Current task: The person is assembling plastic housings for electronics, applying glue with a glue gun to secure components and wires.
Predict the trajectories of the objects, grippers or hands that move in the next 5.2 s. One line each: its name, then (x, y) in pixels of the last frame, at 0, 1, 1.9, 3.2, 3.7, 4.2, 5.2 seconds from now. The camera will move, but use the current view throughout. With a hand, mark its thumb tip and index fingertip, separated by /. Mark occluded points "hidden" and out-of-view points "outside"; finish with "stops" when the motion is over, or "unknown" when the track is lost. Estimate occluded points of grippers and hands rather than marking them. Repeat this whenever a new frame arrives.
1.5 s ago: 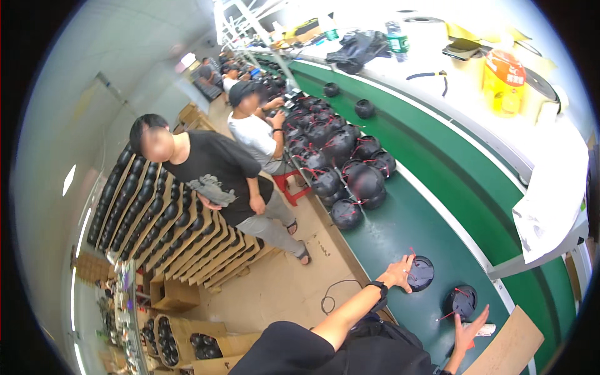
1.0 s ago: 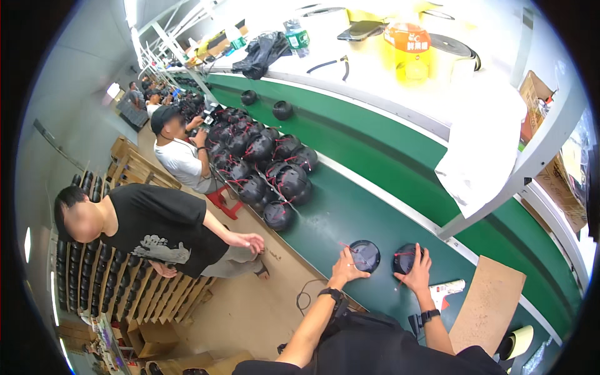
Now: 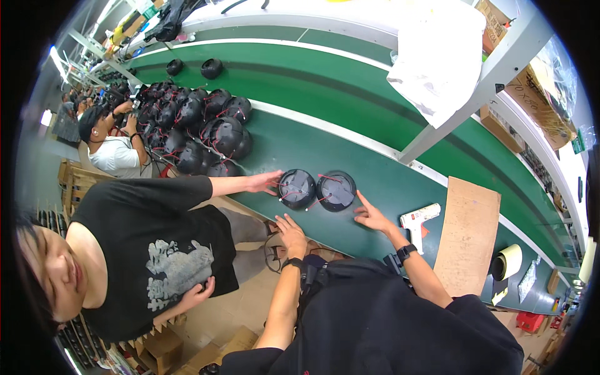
left hand: (300, 234)/(284, 215) (322, 207)/(336, 223) (318, 238)/(295, 216) (324, 239)/(300, 205) (320, 242)/(294, 208) (320, 242)/(293, 208) unknown
right hand: (356, 219)/(356, 195) (417, 240)/(429, 234) (419, 238)/(431, 230) (401, 227)/(415, 216) (409, 242)/(426, 234) stops

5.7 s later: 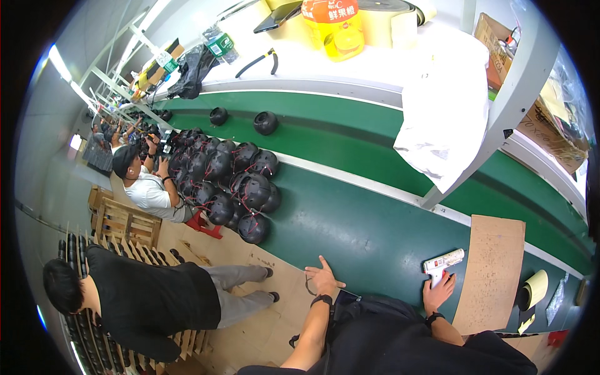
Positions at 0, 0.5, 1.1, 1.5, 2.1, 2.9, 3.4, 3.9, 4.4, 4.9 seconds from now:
white hot glue gun: (442, 262) (442, 262) (442, 262) (442, 262) (442, 262) (444, 265) (453, 260) (447, 273) (473, 302) (464, 311)
translucent glue stick: hidden hidden hidden hidden hidden hidden hidden hidden (355, 232) (444, 222)
right hand: (433, 281)/(449, 272) (432, 282)/(449, 273) (428, 282)/(446, 274) (425, 281)/(442, 273) (431, 282)/(448, 272) (434, 286)/(452, 275) (437, 277)/(452, 274) (431, 282)/(445, 277) (453, 308)/(461, 305) (448, 319)/(456, 313)

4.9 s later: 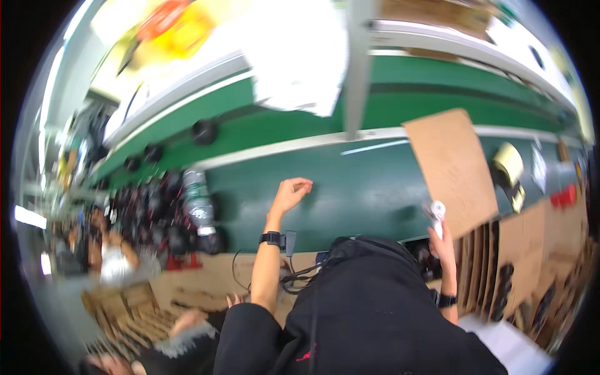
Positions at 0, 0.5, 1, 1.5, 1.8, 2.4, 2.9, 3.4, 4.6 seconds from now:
white hot glue gun: (436, 214) (403, 191) (381, 187) (380, 188) (381, 192) (373, 201) (384, 210) (396, 205) (328, 222)
clear water bottle with green label: (198, 199) (257, 243) (249, 243) (70, 158) (75, 113) (77, 105) (77, 105) hidden hidden
black round plastic housing with wires: (204, 131) (204, 131) (204, 131) (204, 131) (204, 131) (204, 131) (216, 129) (245, 152) (293, 216)
left hand: (297, 186)/(292, 174) (249, 224)/(249, 227) (270, 242)/(261, 227) (59, 152)/(53, 170) (67, 104)/(59, 120) (82, 127)/(77, 132) (233, 141)/(216, 122) (231, 159)/(244, 156) (294, 231)/(287, 232)
right hand: (428, 228)/(433, 218) (410, 207)/(413, 204) (387, 202)/(391, 200) (382, 203)/(387, 197) (385, 205)/(391, 199) (376, 218)/(387, 208) (391, 235)/(395, 227) (401, 236)/(403, 223) (349, 249)/(350, 238)

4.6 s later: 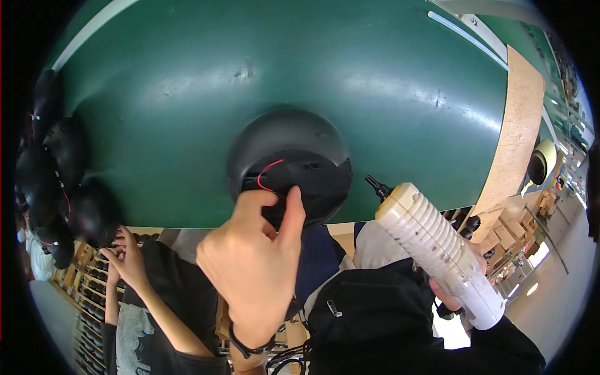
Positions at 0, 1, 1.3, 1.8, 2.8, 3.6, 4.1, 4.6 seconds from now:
white hot glue gun: (436, 253) (346, 260) (357, 262) (365, 266) (370, 287) (378, 286) (391, 277) (495, 207)
black round plastic housing with wires: (290, 167) (271, 153) (273, 152) (258, 157) (232, 174) (265, 169) (257, 174) (276, 182)
left hand: (285, 201)/(264, 208) (232, 177)/(199, 164) (229, 189)/(196, 171) (223, 194)/(192, 172) (248, 216)/(239, 217) (249, 262)/(242, 262) (252, 246)/(242, 248) (299, 222)/(221, 165)
right hand: (420, 274)/(428, 253) (375, 267)/(377, 250) (381, 272)/(386, 253) (381, 275)/(388, 256) (394, 289)/(394, 272) (402, 291)/(404, 275) (406, 296)/(411, 279) (484, 252)/(475, 218)

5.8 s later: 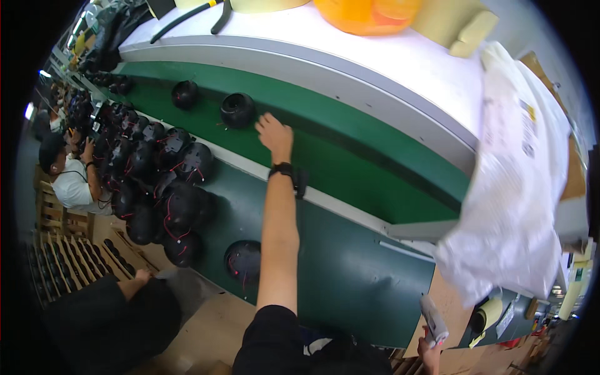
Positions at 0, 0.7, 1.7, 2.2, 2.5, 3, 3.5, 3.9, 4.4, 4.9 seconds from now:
white hot glue gun: (433, 321) (427, 303) (357, 356) (339, 342) (341, 342) (348, 344) (357, 348) (365, 349) (355, 360) (341, 360)
black round plastic housing with wires: (237, 110) (337, 200) (341, 304) (341, 304) (341, 304) (340, 304) (337, 303) (333, 306) (333, 304) (336, 302)
left hand: (284, 127)/(268, 113) (334, 211)/(333, 204) (340, 301)/(344, 291) (351, 292)/(347, 293) (348, 292)/(346, 291) (338, 291)/(338, 290) (321, 314)/(318, 311) (334, 332)/(333, 324) (320, 322)/(320, 313) (331, 302)/(322, 306)
right hand: (420, 340)/(426, 327) (415, 326)/(418, 315) (364, 365)/(364, 352) (349, 357)/(356, 345) (348, 358)/(356, 346) (351, 358)/(359, 348) (358, 361)/(364, 348) (364, 361)/(369, 347) (363, 364)/(365, 354) (354, 366)/(358, 356)

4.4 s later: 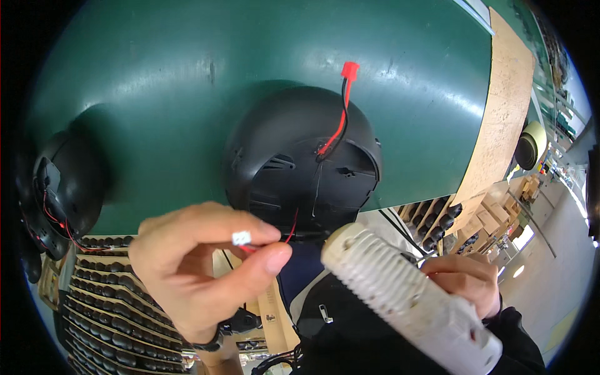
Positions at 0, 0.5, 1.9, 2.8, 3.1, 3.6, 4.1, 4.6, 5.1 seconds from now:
white hot glue gun: (408, 298) (374, 300) (459, 268) (496, 156) (496, 156) hidden hidden hidden hidden
black round plastic housing with wires: (69, 185) (69, 185) (69, 185) (69, 185) (84, 158) (79, 147) hidden hidden hidden
black round plastic housing with wires: (303, 164) (312, 153) (333, 159) outside outside (140, 370) (88, 351) hidden hidden
left hand: (279, 255)/(261, 229) (286, 171)/(251, 202) (279, 230)/(221, 154) outside outside/(166, 370) (152, 366)/(136, 363) (91, 348)/(88, 345) unknown
right hand: (426, 304)/(428, 278) (407, 312)/(415, 292) (451, 287)/(461, 253) (256, 226)/(206, 107) (134, 150)/(60, 89) (125, 136)/(68, 73) unknown

